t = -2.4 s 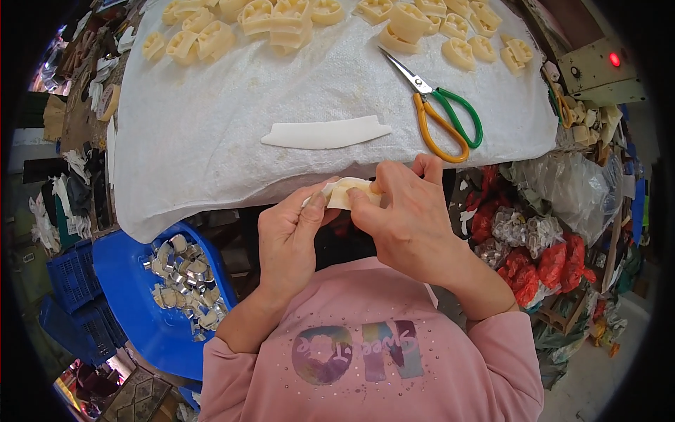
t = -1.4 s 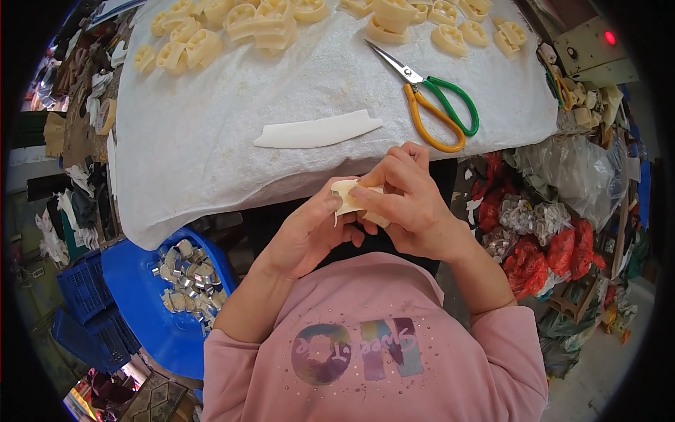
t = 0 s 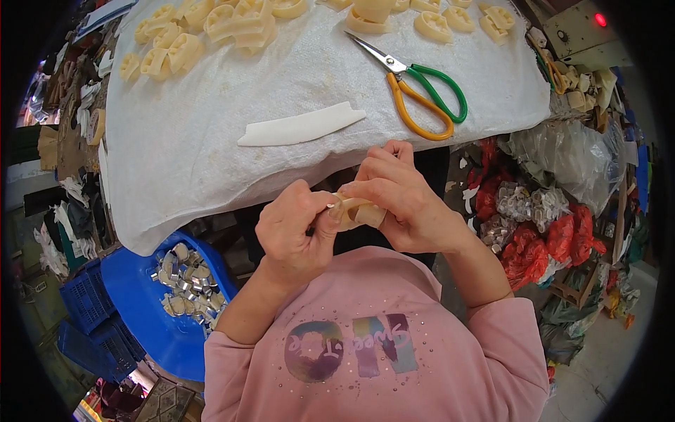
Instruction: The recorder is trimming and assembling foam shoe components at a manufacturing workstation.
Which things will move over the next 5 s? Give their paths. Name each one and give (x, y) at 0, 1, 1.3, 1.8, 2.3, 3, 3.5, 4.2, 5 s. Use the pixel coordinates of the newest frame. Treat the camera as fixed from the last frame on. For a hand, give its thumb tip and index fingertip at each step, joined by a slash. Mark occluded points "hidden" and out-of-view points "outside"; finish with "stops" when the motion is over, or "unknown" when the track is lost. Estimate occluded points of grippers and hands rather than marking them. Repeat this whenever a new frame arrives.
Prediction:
cream plastic shoe heel with silver wrap: (356, 212) (333, 174) (293, 159) (338, 188) (343, 188) (349, 197) (348, 177) (355, 180) (360, 187)
left hand: (343, 201)/(331, 199) (334, 197)/(321, 200) (282, 185)/(280, 185) (329, 216)/(328, 216) (337, 216)/(340, 212) (346, 212)/(332, 214) (341, 196)/(330, 195) (351, 182)/(335, 176) (347, 177)/(338, 170)
right hand: (372, 211)/(348, 200) (352, 202)/(332, 187) (339, 226)/(327, 165) (399, 165)/(375, 162) (382, 190)/(364, 170) (364, 194)/(345, 151) (348, 171)/(336, 129) (370, 171)/(370, 154) (385, 159)/(383, 149)

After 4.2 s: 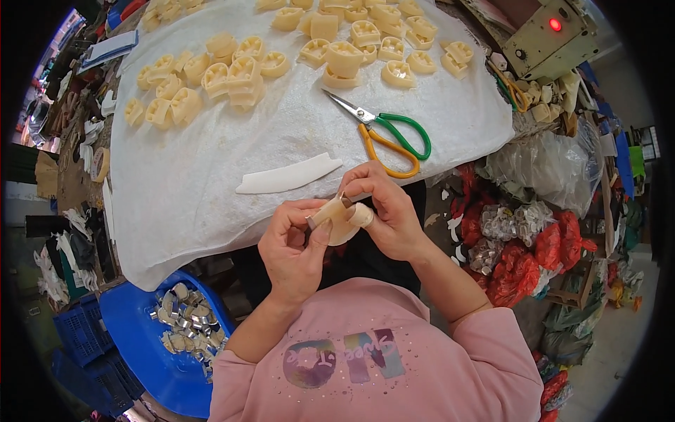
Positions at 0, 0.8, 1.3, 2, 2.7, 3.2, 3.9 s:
cream plastic shoe heel with silver wrap: (335, 220) (340, 227) (332, 212) (327, 229) (329, 240) (346, 248) (319, 236)
left hand: (331, 223)/(319, 219) (329, 219)/(321, 214) (331, 224)/(321, 218) (306, 224)/(323, 182) (321, 224)/(327, 193) (321, 220)/(331, 190) (287, 209)/(306, 202)
right hand: (347, 213)/(346, 199) (358, 202)/(357, 193) (371, 206)/(358, 191) (333, 251)/(338, 186) (329, 243)/(329, 201) (334, 225)/(324, 223) (338, 236)/(314, 205)

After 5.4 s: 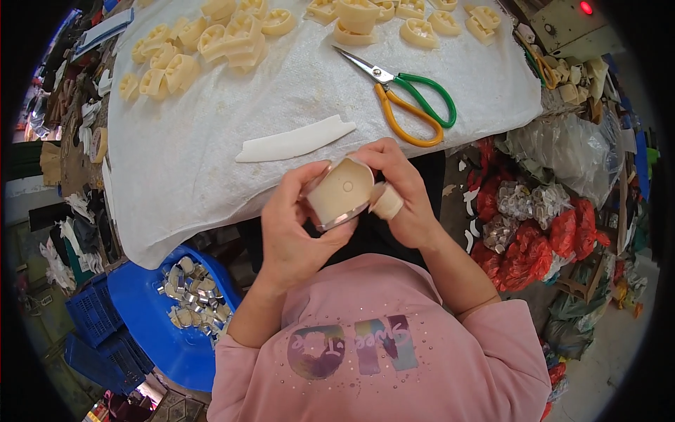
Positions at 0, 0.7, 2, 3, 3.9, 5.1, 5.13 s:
cream plastic shoe heel with silver wrap: (340, 194) (350, 205) (343, 179) (339, 195) (353, 197) (366, 167) (369, 163)
left hand: (347, 221)/(326, 165) (356, 224)/(338, 183) (352, 198)/(335, 160) (353, 208)/(349, 170) (362, 211)/(341, 170) (379, 184)/(360, 130) (383, 184)/(365, 130)
right hand: (360, 182)/(351, 154) (367, 178)/(355, 180) (370, 162)/(346, 140) (356, 178)/(345, 157) (365, 187)/(368, 155) (375, 158)/(378, 133) (378, 156)/(381, 132)

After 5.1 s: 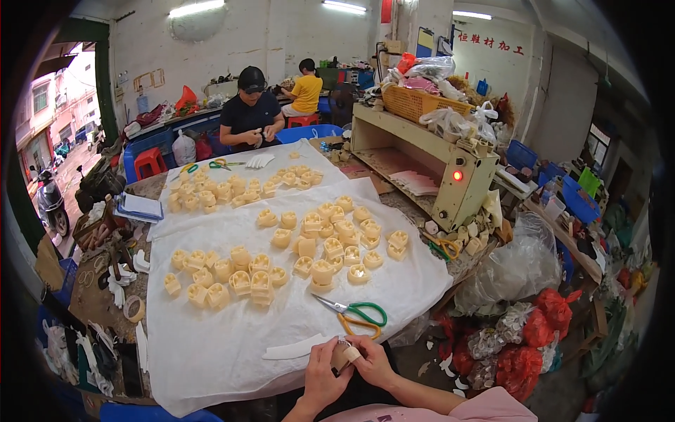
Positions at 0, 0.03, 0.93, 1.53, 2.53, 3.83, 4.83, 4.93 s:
cream plastic shoe heel with silver wrap: (341, 356) (342, 354) (323, 358) (303, 374) (288, 388) (321, 358) (351, 329) (353, 330)
scissors with green and yellow handles: (351, 313) (351, 313) (351, 313) (351, 313) (351, 313) (345, 314) (407, 354) (407, 352)
left hand: (350, 363)/(334, 337) (352, 362)/(336, 336) (339, 368)/(317, 343) (320, 382)/(298, 359) (300, 398)/(275, 379) (332, 368)/(308, 345) (357, 337)/(341, 318) (362, 339)/(342, 318)
right hand: (345, 350)/(344, 338) (346, 349)/(346, 337) (328, 355)/(322, 341) (305, 376)/(303, 358) (307, 366)/(299, 350) (359, 321)/(354, 311) (397, 368)/(399, 342) (398, 369)/(398, 342)

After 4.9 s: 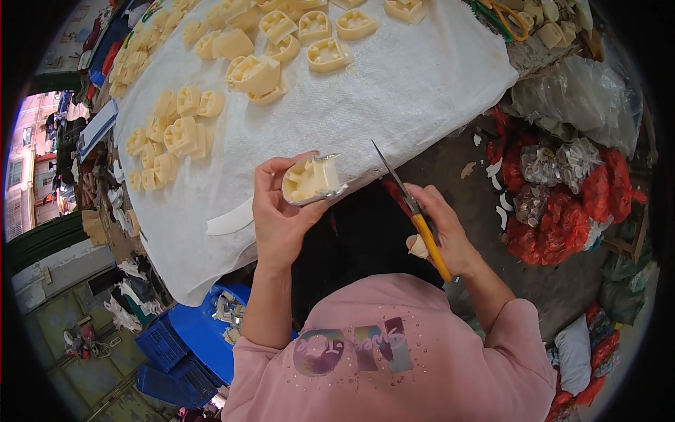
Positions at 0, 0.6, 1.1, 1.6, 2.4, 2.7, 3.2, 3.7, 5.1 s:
cream plastic shoe heel with silver wrap: (311, 179) (325, 171) (323, 174) (323, 171) (320, 166) stops
scissors with green and yellow handles: (417, 216) (397, 217) (383, 209) (382, 219) (413, 193) (412, 181) (434, 164) (455, 157) (386, 86)
left hand: (324, 202)/(294, 156) (325, 194)/(317, 152) (323, 194)/(317, 151) (325, 193)/(319, 152) (316, 189)/(317, 143) (315, 188)/(317, 143) (321, 186)/(318, 144) (327, 183)/(312, 143) (326, 185)/(311, 145)
right hand: (400, 240)/(407, 186) (387, 245)/(387, 210) (377, 234)/(369, 209) (377, 243)/(371, 216) (425, 207)/(414, 177) (428, 184)/(414, 163) (450, 175)/(435, 148) (455, 198)/(442, 133) (363, 101)/(362, 66)

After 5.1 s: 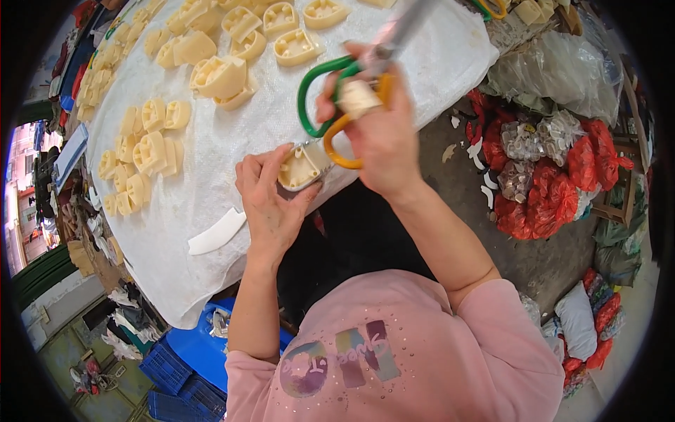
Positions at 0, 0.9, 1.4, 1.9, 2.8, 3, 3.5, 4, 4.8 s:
cream plastic shoe heel with silver wrap: (302, 167) (305, 162) (310, 161) (315, 153) (275, 256) (239, 295) (257, 334) (259, 335) hidden
scissors with green and yellow handles: (366, 76) (370, 125) (378, 121) (384, 116) (315, 100) (318, 83) (329, 97) (326, 108) (326, 108)
left hand: (309, 188)/(288, 148) (314, 184)/(291, 144) (319, 181)/(295, 145) (326, 171)/(298, 140) (292, 265)/(258, 252) (253, 296)/(226, 295) (262, 332)/(247, 339) (264, 328)/(249, 339) (289, 320)/(287, 314)
right hand: (343, 95)/(338, 57) (352, 140)/(342, 100) (365, 138)/(357, 96) (368, 126)/(368, 83) (328, 122)/(313, 81) (334, 100)/(317, 65) (342, 109)/(327, 79) (301, 206)/(276, 201) (244, 232)/(231, 226)

